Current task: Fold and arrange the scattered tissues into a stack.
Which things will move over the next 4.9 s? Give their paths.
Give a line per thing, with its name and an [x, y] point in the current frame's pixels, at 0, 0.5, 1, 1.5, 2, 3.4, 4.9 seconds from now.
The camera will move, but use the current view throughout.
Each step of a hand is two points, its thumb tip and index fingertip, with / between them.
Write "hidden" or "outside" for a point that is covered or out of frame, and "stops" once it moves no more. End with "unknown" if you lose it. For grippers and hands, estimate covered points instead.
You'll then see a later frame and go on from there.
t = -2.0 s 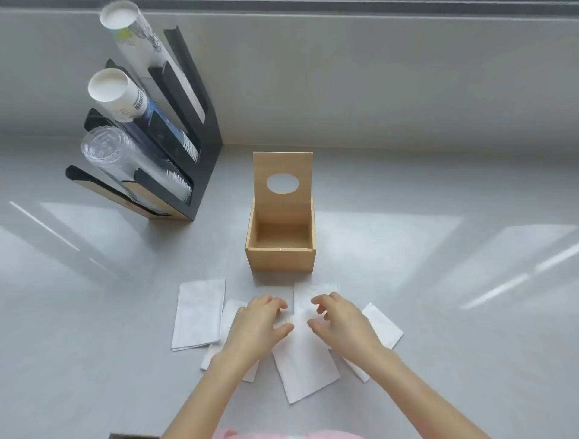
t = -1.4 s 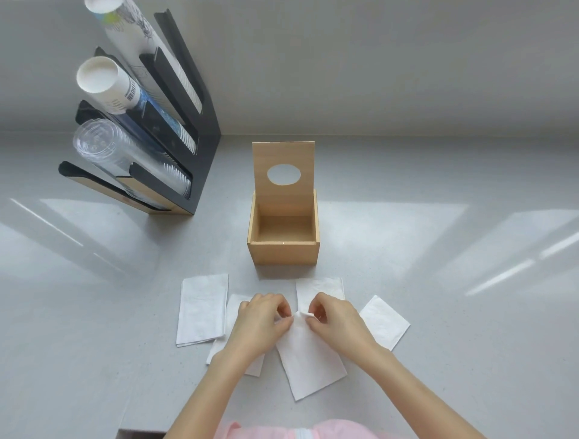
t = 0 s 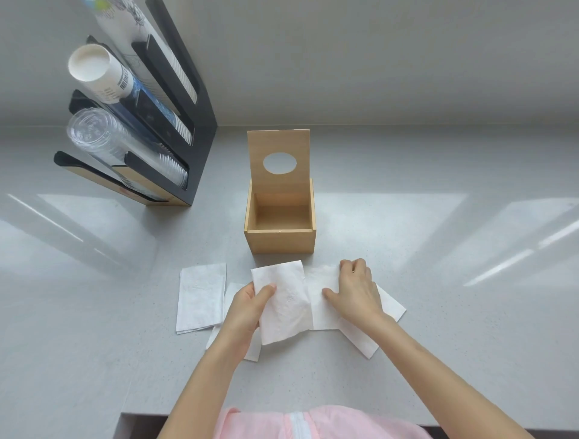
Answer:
white folded tissue: [326, 297] [318, 293] [323, 277] [312, 313] [320, 315] [327, 322] hidden
white folded tissue: [373, 324] [373, 324] [373, 324] [373, 324] [373, 324] [368, 311] [294, 321]
left hand: [274, 282]/[285, 280] [264, 281]/[277, 283] [273, 278]/[291, 280] [282, 280]/[307, 281] [292, 282]/[309, 287] [295, 293]/[304, 290] [286, 304]/[294, 298]
right hand: [325, 285]/[341, 267] [329, 280]/[335, 283] [327, 253]/[312, 249] [311, 284]/[309, 288] [316, 285]/[313, 286] [368, 287]/[367, 281] [297, 283]/[295, 278]

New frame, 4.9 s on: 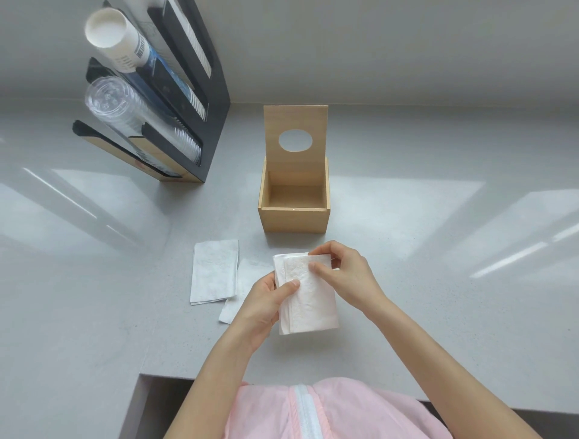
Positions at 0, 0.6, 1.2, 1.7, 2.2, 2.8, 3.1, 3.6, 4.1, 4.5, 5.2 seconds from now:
white folded tissue: [309, 292] [220, 292] [180, 306] [175, 309] [172, 313] hidden hidden hidden hidden hidden hidden
white folded tissue: [246, 288] [246, 288] [231, 298] [230, 294] [167, 291] [161, 317] [157, 316] [142, 308] [121, 304] [115, 307] [127, 314]
white folded tissue: [214, 271] [214, 271] [214, 271] [214, 271] [214, 271] [214, 271] [214, 271] [214, 271] [214, 271] [210, 261] [156, 240]
left hand: [298, 280]/[306, 274] [228, 279]/[235, 271] [201, 290]/[208, 282] [200, 293]/[207, 285] [199, 293]/[212, 283] [196, 287]/[218, 282] [181, 274]/[211, 271] [190, 289]/[203, 279] [173, 287]/[180, 278] [169, 289]/[176, 281] [177, 290]/[190, 281]
right hand: [309, 260]/[307, 255] [276, 270]/[284, 256] [274, 282]/[277, 276] [279, 274]/[281, 263] [255, 248]/[246, 250] [228, 276]/[228, 273] [226, 276]/[227, 271] [211, 272]/[213, 268] [227, 268]/[246, 253] [233, 272]/[239, 268] [189, 249]/[185, 236]

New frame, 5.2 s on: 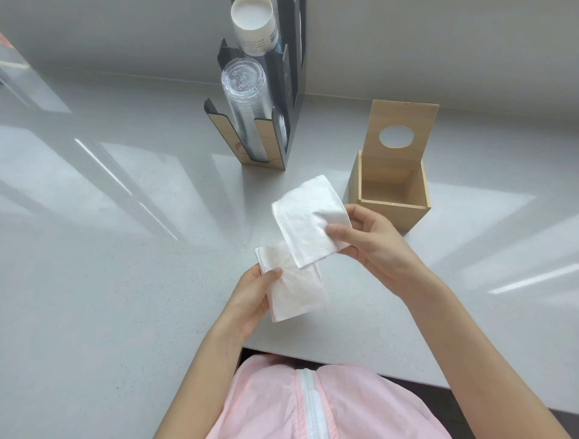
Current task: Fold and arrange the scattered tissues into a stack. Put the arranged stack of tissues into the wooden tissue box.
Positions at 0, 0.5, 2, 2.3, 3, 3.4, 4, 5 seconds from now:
white folded tissue: [312, 220] [299, 266] [344, 254] [372, 256] [412, 219] [404, 181] [391, 190] [396, 187]
left hand: [283, 270]/[294, 263] [282, 263]/[299, 260] [331, 244]/[341, 234] [353, 244]/[359, 237] [378, 199]/[370, 186] [376, 168]/[370, 156] [365, 179]/[364, 172] [386, 189]/[363, 203]
right hand: [323, 232]/[322, 218] [312, 281]/[306, 273] [357, 269]/[348, 267] [388, 266]/[378, 259] [441, 209]/[430, 211] [431, 172]/[425, 171] [418, 176]/[410, 180] [410, 193]/[415, 207]

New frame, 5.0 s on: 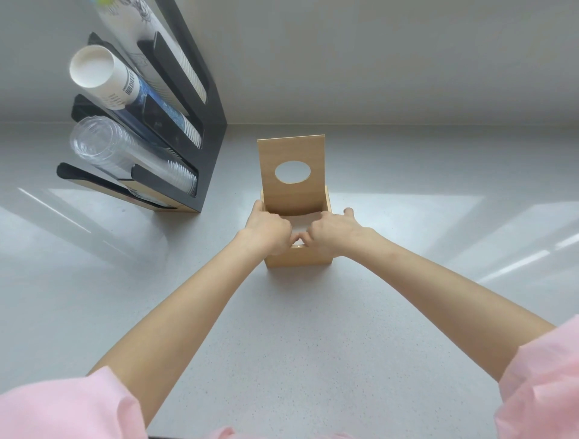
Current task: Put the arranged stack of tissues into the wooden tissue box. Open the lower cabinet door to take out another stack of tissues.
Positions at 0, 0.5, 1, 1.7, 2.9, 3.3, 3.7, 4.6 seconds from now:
left hand: [292, 227]/[269, 245] [289, 223]/[283, 233] [266, 287]/[256, 254] outside/[217, 406] outside outside/[309, 431] outside/[305, 406] outside
right hand: [317, 229]/[322, 245] [310, 227]/[321, 249] [299, 287]/[297, 246] outside/[297, 398] outside outside/[352, 416] outside/[359, 407] outside

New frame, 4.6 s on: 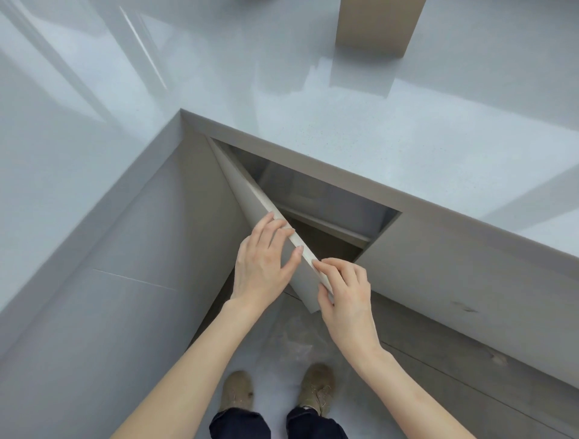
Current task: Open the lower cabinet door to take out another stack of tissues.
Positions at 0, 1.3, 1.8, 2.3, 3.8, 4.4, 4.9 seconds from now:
white cabinet door: [267, 226] [171, 254] [163, 221] stops
left hand: [296, 247]/[288, 235] [147, 286]/[165, 260] [181, 282]/[194, 249] [246, 235]/[244, 200] [291, 186]/[291, 181] [294, 190]/[295, 187] [291, 189]/[290, 196]
right hand: [321, 291]/[314, 269] [115, 346]/[137, 303] [173, 320]/[203, 285] [260, 248]/[285, 213] [308, 190]/[325, 186] [304, 189]/[315, 190] [301, 195]/[309, 195]

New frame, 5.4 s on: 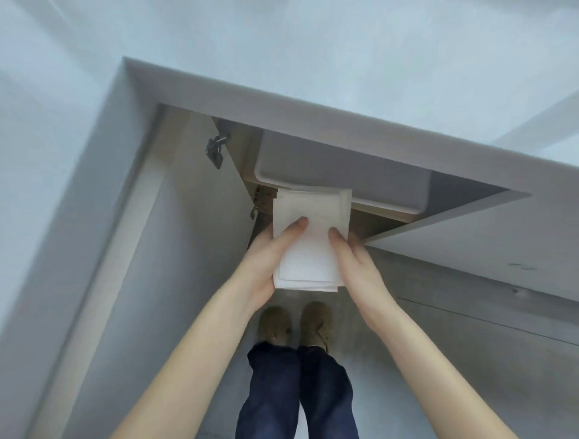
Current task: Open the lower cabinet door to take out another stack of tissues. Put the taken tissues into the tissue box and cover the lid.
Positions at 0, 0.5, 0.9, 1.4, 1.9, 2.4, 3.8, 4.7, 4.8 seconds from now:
left hand: [305, 221]/[310, 218] [314, 223]/[321, 201] unknown
right hand: [334, 226]/[325, 225] [385, 215]/[343, 239] [414, 133]/[402, 90] unknown

